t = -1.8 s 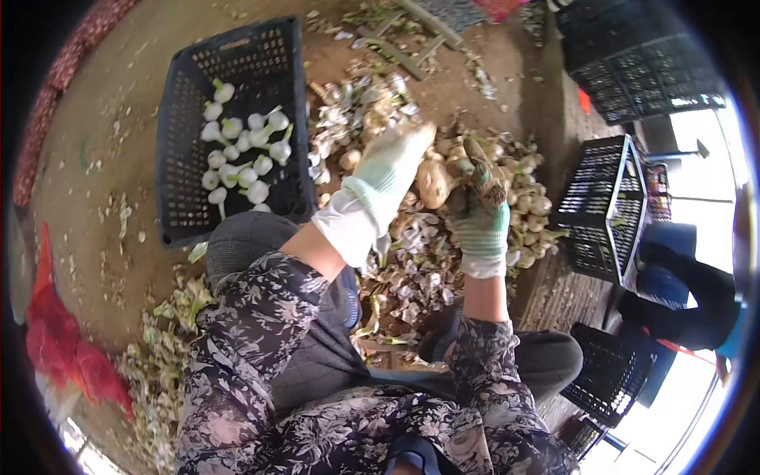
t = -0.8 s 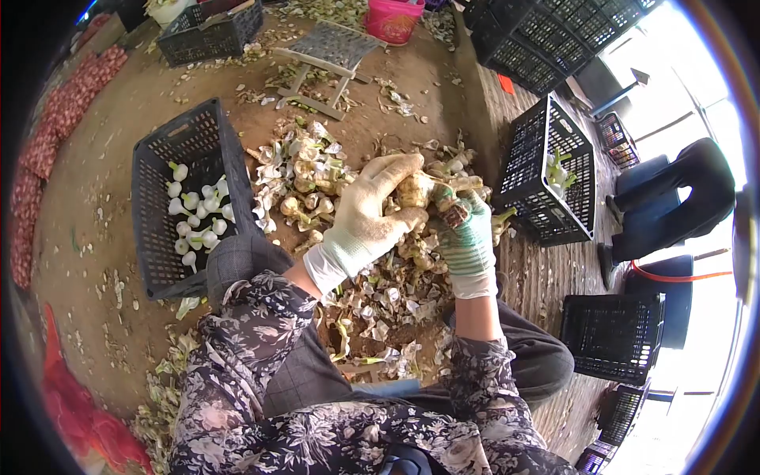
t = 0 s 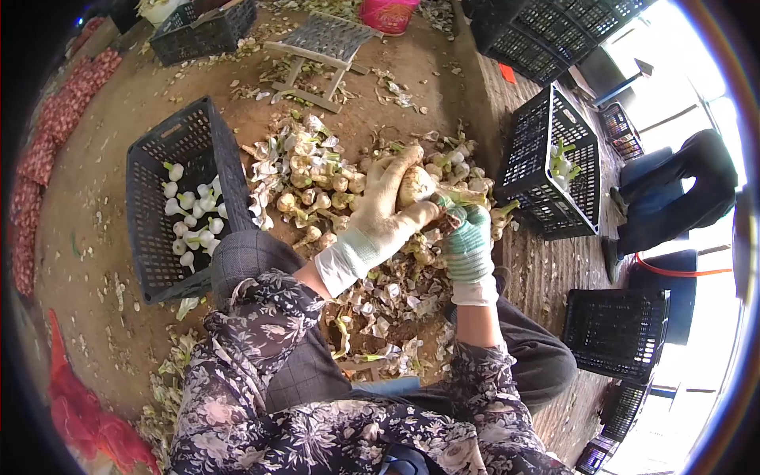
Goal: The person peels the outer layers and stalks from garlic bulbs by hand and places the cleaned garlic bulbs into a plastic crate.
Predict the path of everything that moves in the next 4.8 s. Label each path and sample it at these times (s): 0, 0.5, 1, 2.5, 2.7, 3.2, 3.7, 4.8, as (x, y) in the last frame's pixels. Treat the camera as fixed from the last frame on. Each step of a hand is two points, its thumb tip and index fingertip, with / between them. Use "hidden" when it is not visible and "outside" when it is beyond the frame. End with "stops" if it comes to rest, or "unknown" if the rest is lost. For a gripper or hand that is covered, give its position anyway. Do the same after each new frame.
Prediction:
garlic bulb with stalk: (417, 186) (403, 201) (409, 199) (381, 200) (385, 213) (392, 188) (382, 193) (344, 183)
small knife with wrapped handle: (450, 214) (466, 221) (444, 216) (429, 226) (415, 224) (445, 212) (419, 206) (376, 202)
left hand: (421, 194)/(418, 150) (384, 157)/(413, 173) (410, 213)/(419, 175) (389, 163)/(394, 152) (403, 192)/(403, 149) (378, 163)/(394, 163) (374, 169)/(379, 168) (324, 150)/(333, 162)
right hand: (438, 201)/(433, 191) (466, 210)/(449, 196) (443, 215)/(436, 211) (416, 202)/(421, 179) (416, 205)/(416, 194) (436, 211)/(433, 203) (408, 181)/(404, 179) (367, 192)/(380, 158)

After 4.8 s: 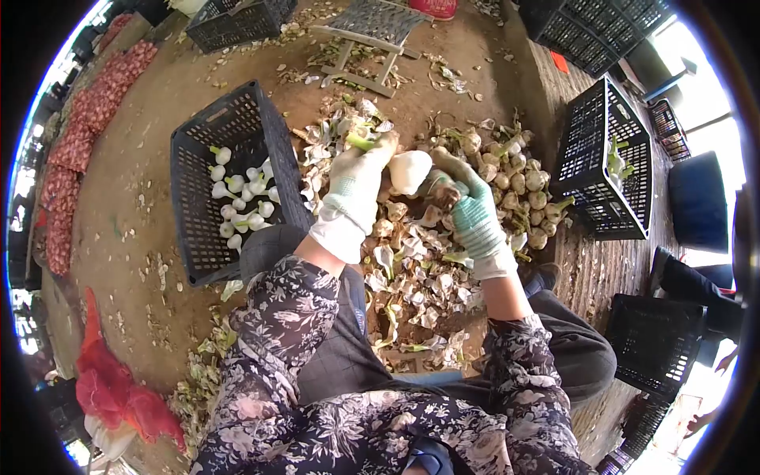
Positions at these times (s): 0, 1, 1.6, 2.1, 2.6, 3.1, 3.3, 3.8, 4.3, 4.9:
garlic bulb with stalk: hidden hidden (431, 170) (433, 167) (453, 172) (468, 187) (464, 178) (456, 203) stops
small knife with wrapped handle: (442, 192) hidden (461, 199) (467, 182) (480, 192) (496, 204) (503, 203) (490, 222) (494, 218) (499, 214)
left hand: (389, 136)/(397, 149) (379, 131)/(390, 129) (420, 154)/(434, 152) (445, 195)/(438, 135) (473, 209)/(461, 144) (483, 193)/(466, 158) (476, 201)/(469, 160) (462, 198)/(467, 189) (458, 192)/(472, 178) (471, 208)/(475, 179)
right hand: (434, 183)/(445, 147) (400, 222)/(398, 203) (462, 177)/(456, 155) (462, 157)/(455, 149) (479, 174)/(473, 168) (488, 192)/(484, 181) (489, 193)/(490, 184) (478, 208)/(478, 196) (495, 195)/(489, 180) (502, 193)/(499, 185)

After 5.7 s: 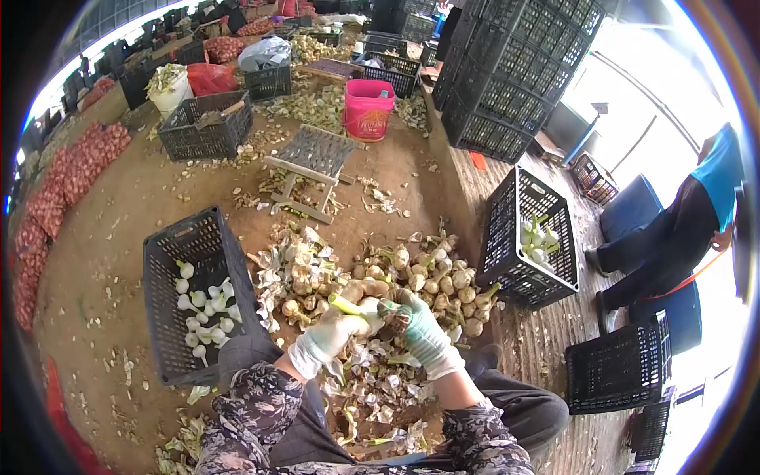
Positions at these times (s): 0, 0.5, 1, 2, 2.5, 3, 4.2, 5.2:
garlic bulb with stalk: (369, 315) (352, 317) (343, 320) (349, 317) (344, 316) (345, 318) (341, 303) hidden
small knife with wrapped handle: (397, 316) (378, 321) (387, 333) (378, 332) (380, 331) (395, 319) (383, 317) hidden
left hand: (366, 323)/(383, 292) (357, 287)/(363, 291) (326, 275)/(352, 281) (334, 271)/(353, 278) (326, 272)/(344, 277) (327, 274)/(353, 282) (318, 266)/(339, 271) (347, 284)/(351, 277)
right hand: (378, 307)/(379, 295) (365, 308)/(363, 305) (383, 324)/(376, 317) (371, 317)/(372, 308) (374, 309)/(369, 303) (383, 307)/(369, 309) (381, 301)/(375, 283) (494, 256)/(492, 250)

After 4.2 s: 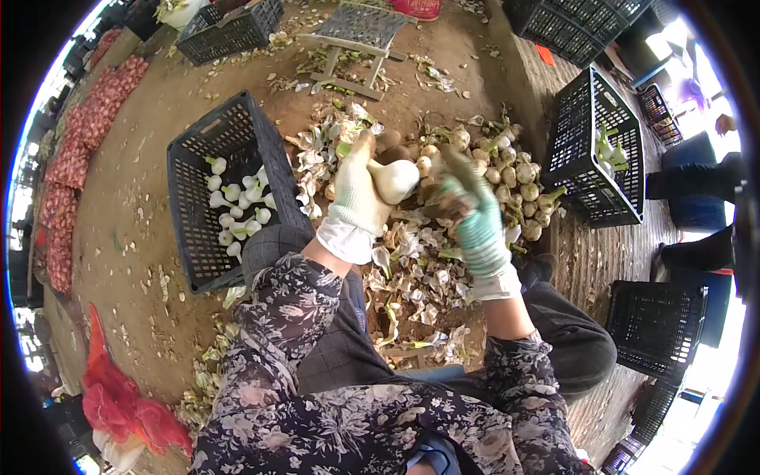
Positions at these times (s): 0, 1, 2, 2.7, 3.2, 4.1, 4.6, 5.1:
garlic bulb with stalk: hidden hidden (459, 172) (449, 174) (461, 175) (481, 195) (470, 196) (479, 229)
small knife with wrapped handle: (449, 199) hidden (480, 205) (479, 172) (480, 190) (498, 212) (487, 213) hidden
left hand: (367, 132)/(394, 138) (404, 155)/(408, 149) (432, 153)/(457, 163) (456, 197)/(453, 135) (465, 196)/(467, 146) (485, 196)/(480, 159) (464, 189)/(468, 169) (473, 199)/(486, 209)
right hand: (449, 179)/(441, 156) (566, 155)/(565, 148) (465, 181)/(471, 159) (470, 156)/(465, 146) (481, 179)/(475, 177) (497, 206)/(493, 197) (486, 203)/(488, 195) (510, 237)/(502, 217)

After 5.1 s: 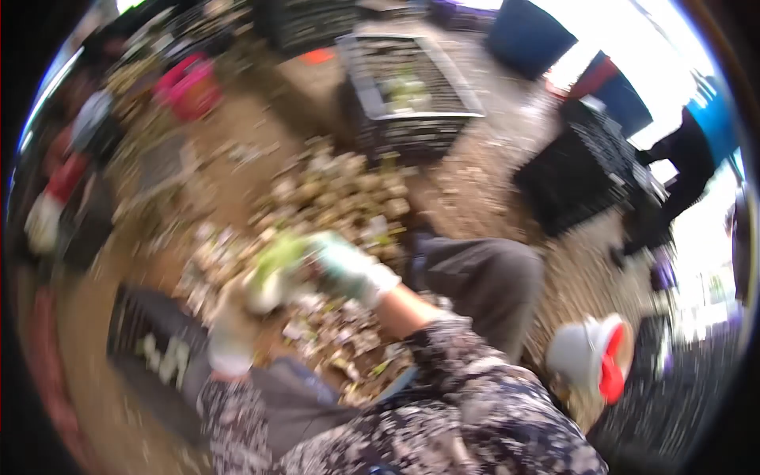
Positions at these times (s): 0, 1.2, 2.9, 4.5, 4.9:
garlic bulb with stalk: (266, 289) (282, 259) (299, 261) (390, 88) hidden
small knife with wrapped handle: hidden (282, 269) (323, 256) hidden hidden
left hand: (234, 280)/(268, 267) (264, 290)/(250, 250) (273, 273)/(276, 239) (221, 267)/(226, 257) (240, 262)/(245, 254)
right hand: (296, 272)/(282, 262) (265, 265)/(264, 249) (305, 254)/(298, 237) (361, 180)/(361, 175) (323, 188)/(325, 174)

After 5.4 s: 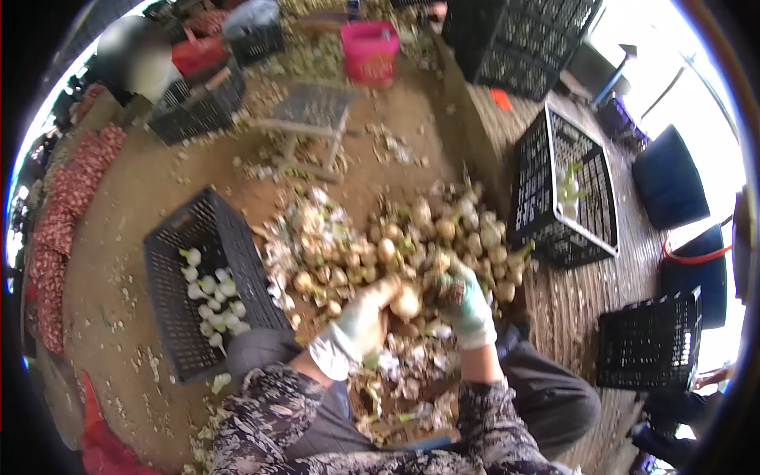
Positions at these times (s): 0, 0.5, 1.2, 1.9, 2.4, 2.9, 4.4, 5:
garlic bulb with stalk: (405, 300) (402, 290) (399, 300) (411, 304) (482, 376) hidden hidden hidden
small knife with wrapped handle: (451, 291) (435, 294) (439, 298) (450, 302) hidden hidden hidden hidden
left hand: (387, 273)/(411, 279) (416, 319)/(401, 266) (415, 336)/(404, 277) (409, 325)/(419, 280) (476, 390)/(498, 372) (565, 443)/(590, 441) outside (511, 402)/(517, 369)
right hand: (440, 273)/(431, 259) (424, 278)/(418, 270) (419, 303)/(417, 286) (417, 309)/(422, 290) (490, 365)/(489, 362) (537, 341)/(531, 342) (521, 426)/(531, 401) (476, 443)/(487, 434)

